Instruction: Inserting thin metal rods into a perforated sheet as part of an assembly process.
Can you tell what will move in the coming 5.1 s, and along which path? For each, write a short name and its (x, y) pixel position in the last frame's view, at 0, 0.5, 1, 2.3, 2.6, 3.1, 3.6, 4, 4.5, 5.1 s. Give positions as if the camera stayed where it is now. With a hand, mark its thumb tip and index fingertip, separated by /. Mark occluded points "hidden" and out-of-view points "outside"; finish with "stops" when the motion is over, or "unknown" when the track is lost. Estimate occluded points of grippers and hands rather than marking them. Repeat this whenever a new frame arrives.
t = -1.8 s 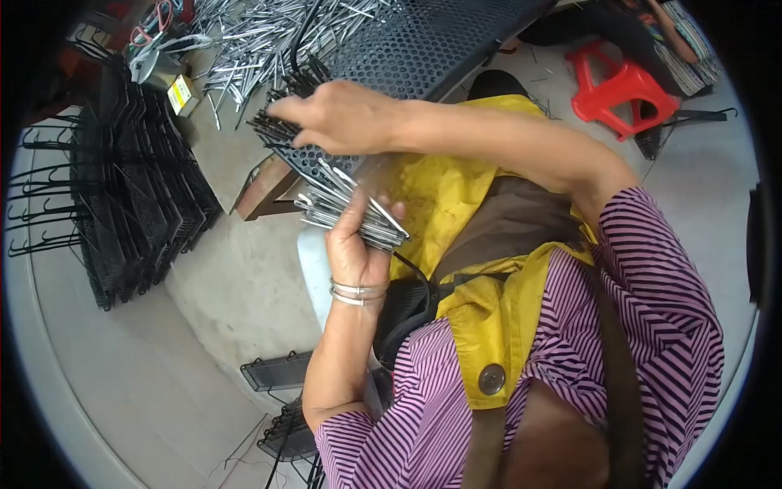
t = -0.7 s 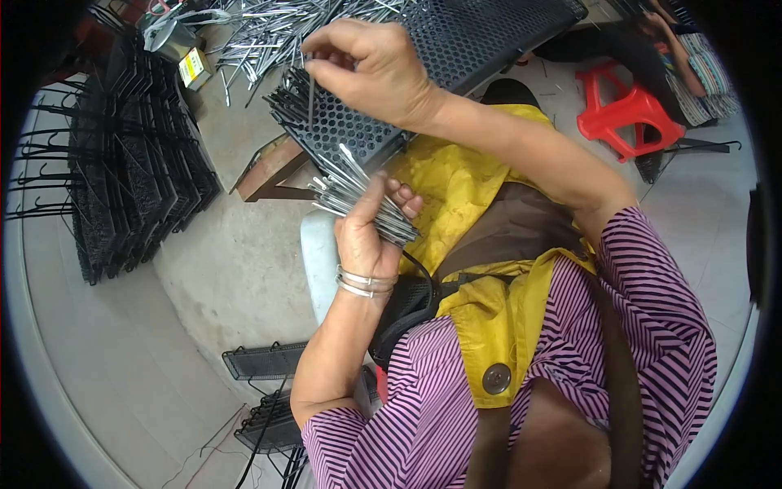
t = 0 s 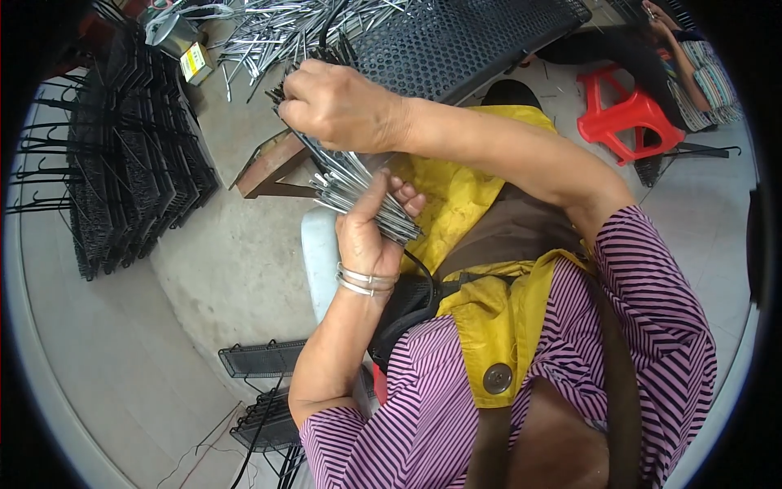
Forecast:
thin metal rod: hidden (376, 154) (316, 97) hidden hidden hidden hidden hidden hidden hidden
thin metal rod: hidden hidden hidden hidden (368, 165) (373, 100) hidden hidden hidden hidden
thin metal rod: hidden hidden hidden hidden hidden hidden (366, 171) (370, 171) (331, 73) hidden
left hand: (380, 178)/(386, 173) (374, 176)/(387, 172) (371, 176)/(384, 171) (382, 184)/(397, 181) (391, 186)/(404, 185) (380, 184)/(392, 179) (391, 182)/(402, 179) (390, 183)/(406, 178) (387, 181)/(402, 174) (397, 179)/(411, 175)
right hand: (305, 115)/(299, 106) (350, 119)/(354, 118) (316, 59)/(321, 59) (301, 133)/(317, 121) (376, 175)/(383, 168) (372, 68)/(368, 71) (312, 78)/(315, 68) (337, 128)/(354, 125) (327, 35)/(340, 43) (310, 109)/(324, 95)

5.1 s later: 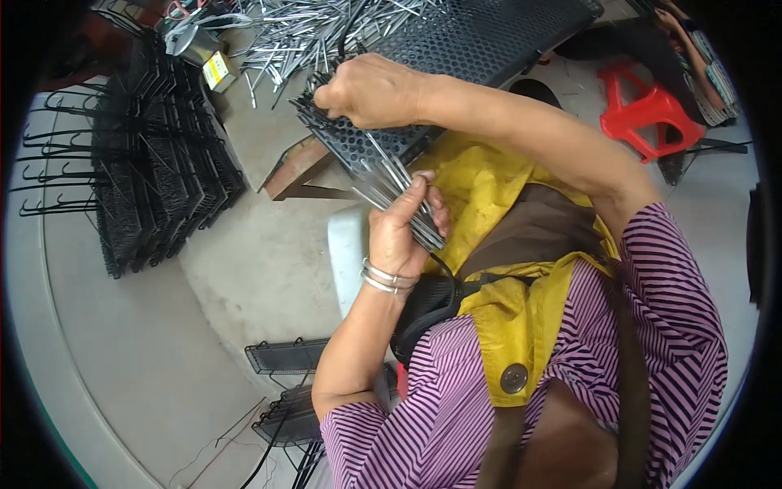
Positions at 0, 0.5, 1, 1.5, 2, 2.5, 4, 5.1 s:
thin metal rod: (390, 164) (391, 151) (329, 95) hidden hidden hidden hidden hidden
thin metal rod: hidden hidden hidden hidden (394, 184) (386, 128) (336, 122) hidden
left hand: (417, 181)/(431, 177) (414, 182)/(428, 178) (401, 181)/(409, 174) (400, 180)/(414, 177) (399, 180)/(416, 175) (392, 180)/(416, 177) (400, 176)/(423, 173) (407, 176)/(424, 167)
right hand: (330, 115)/(343, 101) (368, 115)/(370, 117) (328, 86)/(325, 69) (325, 97)/(322, 88) (368, 152)/(376, 144) (359, 83)/(367, 81) (329, 101)/(320, 77) (393, 142)/(391, 137)

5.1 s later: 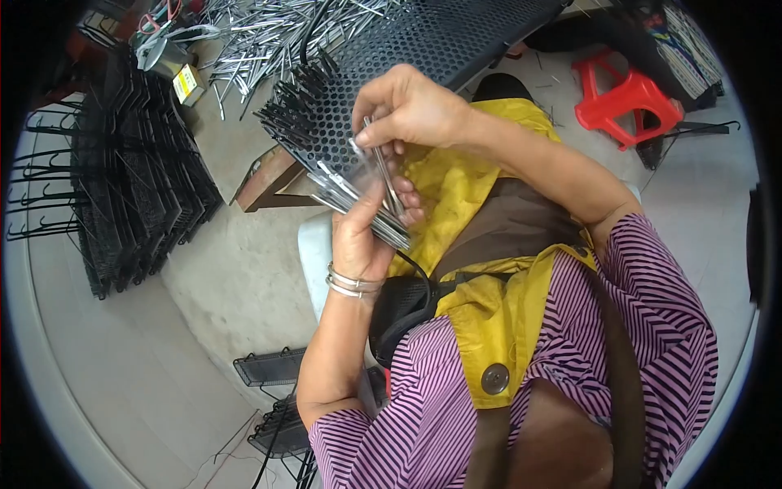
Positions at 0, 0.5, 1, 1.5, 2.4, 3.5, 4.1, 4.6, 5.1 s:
thin metal rod: (384, 166) (344, 74) (323, 79) (305, 101) (302, 84) hidden hidden hidden hidden
thin metal rod: (367, 165) (354, 171) (353, 172) (353, 173) (354, 169) (361, 173) (366, 171) stops
left hand: (376, 179)/(394, 169) (359, 180)/(375, 172) (360, 179)/(376, 171) (361, 179)/(376, 170) (361, 177)/(378, 170) (365, 179)/(382, 171) (370, 179)/(387, 171) (372, 180)/(388, 175) (366, 178)/(382, 175)
right hand: (360, 146)/(358, 141) (352, 35)/(348, 34) (321, 52)/(319, 48) (313, 88)/(307, 77) (309, 74)/(303, 67) (320, 79)/(311, 78) (324, 92)/(319, 86) (313, 81)/(307, 69) (321, 98)/(317, 80)

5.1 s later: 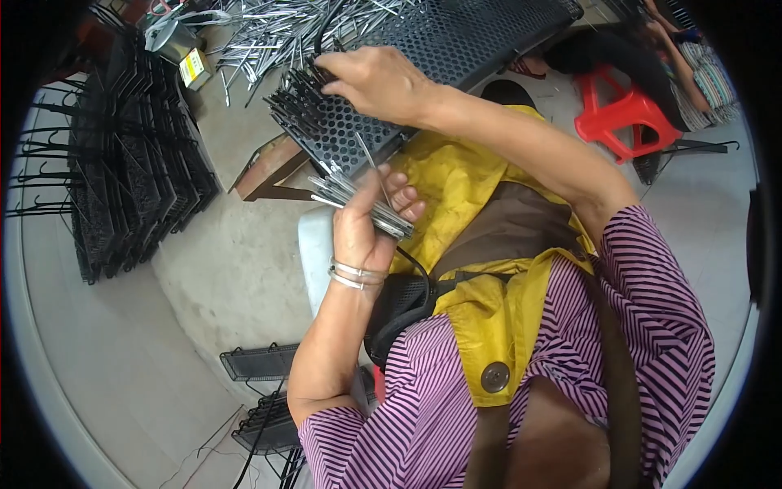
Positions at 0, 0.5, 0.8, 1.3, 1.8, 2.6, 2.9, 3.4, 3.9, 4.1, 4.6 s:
thin metal rod: (373, 166) (379, 171) (338, 76) hidden hidden hidden hidden hidden hidden hidden hidden
thin metal rod: hidden hidden hidden hidden (366, 169) (365, 171) (367, 171) (327, 91) (321, 97) hidden hidden
left hand: (368, 174)/(385, 172) (364, 170)/(388, 167) (372, 172)/(393, 172) (376, 171)/(399, 172) (369, 171)/(393, 167) (371, 172)/(389, 171) (370, 172)/(395, 167) (368, 171)/(393, 166) (371, 171)/(394, 166) (371, 169)/(394, 165) (383, 178)/(405, 173)
right hand: (328, 92)/(325, 74) (358, 126)/(356, 127) (335, 41)/(337, 36) (335, 102)/(317, 92) (365, 124)/(363, 121) (330, 96)/(321, 83) (358, 151)/(353, 140) (325, 58)/(331, 48) (327, 80)/(318, 73) (322, 107)/(312, 100) (356, 129)/(357, 126)

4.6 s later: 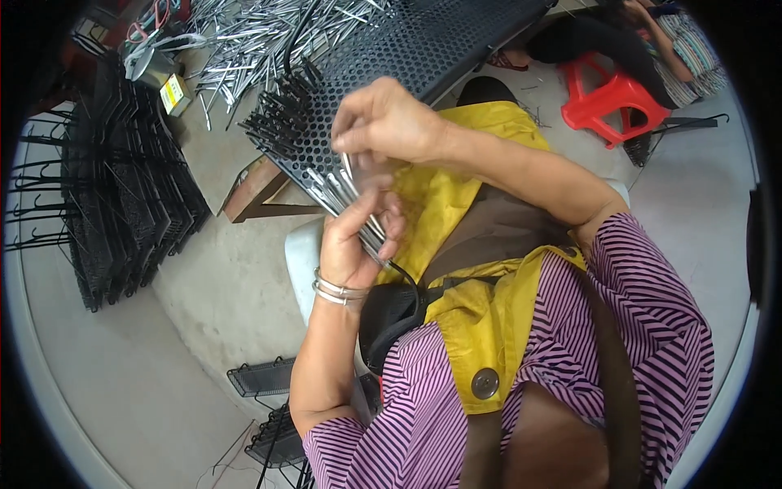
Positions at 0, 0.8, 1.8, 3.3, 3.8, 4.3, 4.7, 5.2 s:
thin metal rod: hidden hidden hidden hidden hidden (359, 182) (356, 137) (315, 91)
left hand: (366, 191)/(389, 183) (352, 192)/(367, 185) (355, 196)/(366, 186) (343, 193)/(357, 180) (348, 193)/(361, 185) (360, 192)/(379, 181) (364, 194)/(368, 185) (362, 194)/(372, 183)
right hand: (335, 143)/(336, 140) (305, 88)/(307, 80) (317, 30)/(323, 20) (345, 46)/(348, 39) (308, 69)/(308, 61) (340, 164)/(341, 153) (346, 111)/(347, 109) (316, 68)/(316, 56)

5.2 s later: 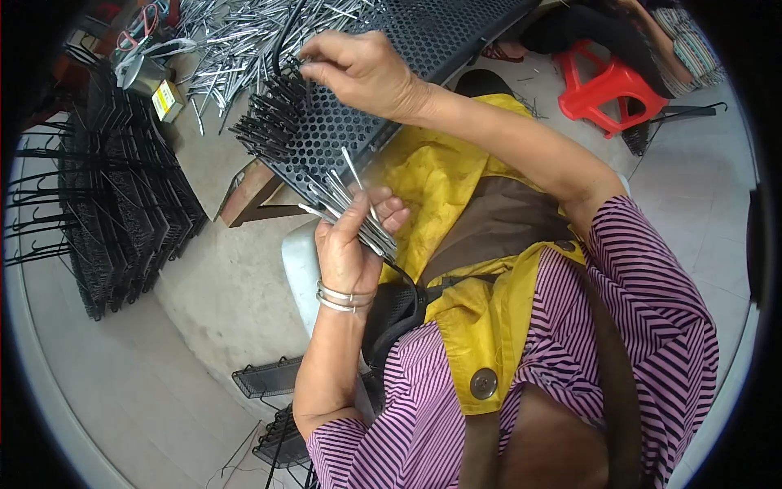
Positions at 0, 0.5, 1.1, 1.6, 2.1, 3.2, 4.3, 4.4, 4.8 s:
thin metal rod: (362, 188) (360, 188) (357, 183) (319, 64) hidden hidden hidden hidden hidden
thin metal rod: hidden hidden hidden hidden hidden (376, 182) (317, 51) (313, 50) hidden
left hand: (358, 196)/(367, 184) (359, 194)/(366, 187) (354, 193)/(358, 184) (340, 196)/(353, 182) (346, 192)/(361, 180) (374, 199)/(385, 190) (349, 194)/(368, 185) (348, 194)/(368, 185) unknown
right hand: (306, 69)/(304, 57) (285, 105)/(283, 96) (338, 150)/(341, 136) (310, 36)/(317, 29) (305, 81)/(294, 81) (364, 160)/(356, 153) (311, 28)/(308, 20) (303, 29)/(302, 25) (306, 43)/(307, 43)

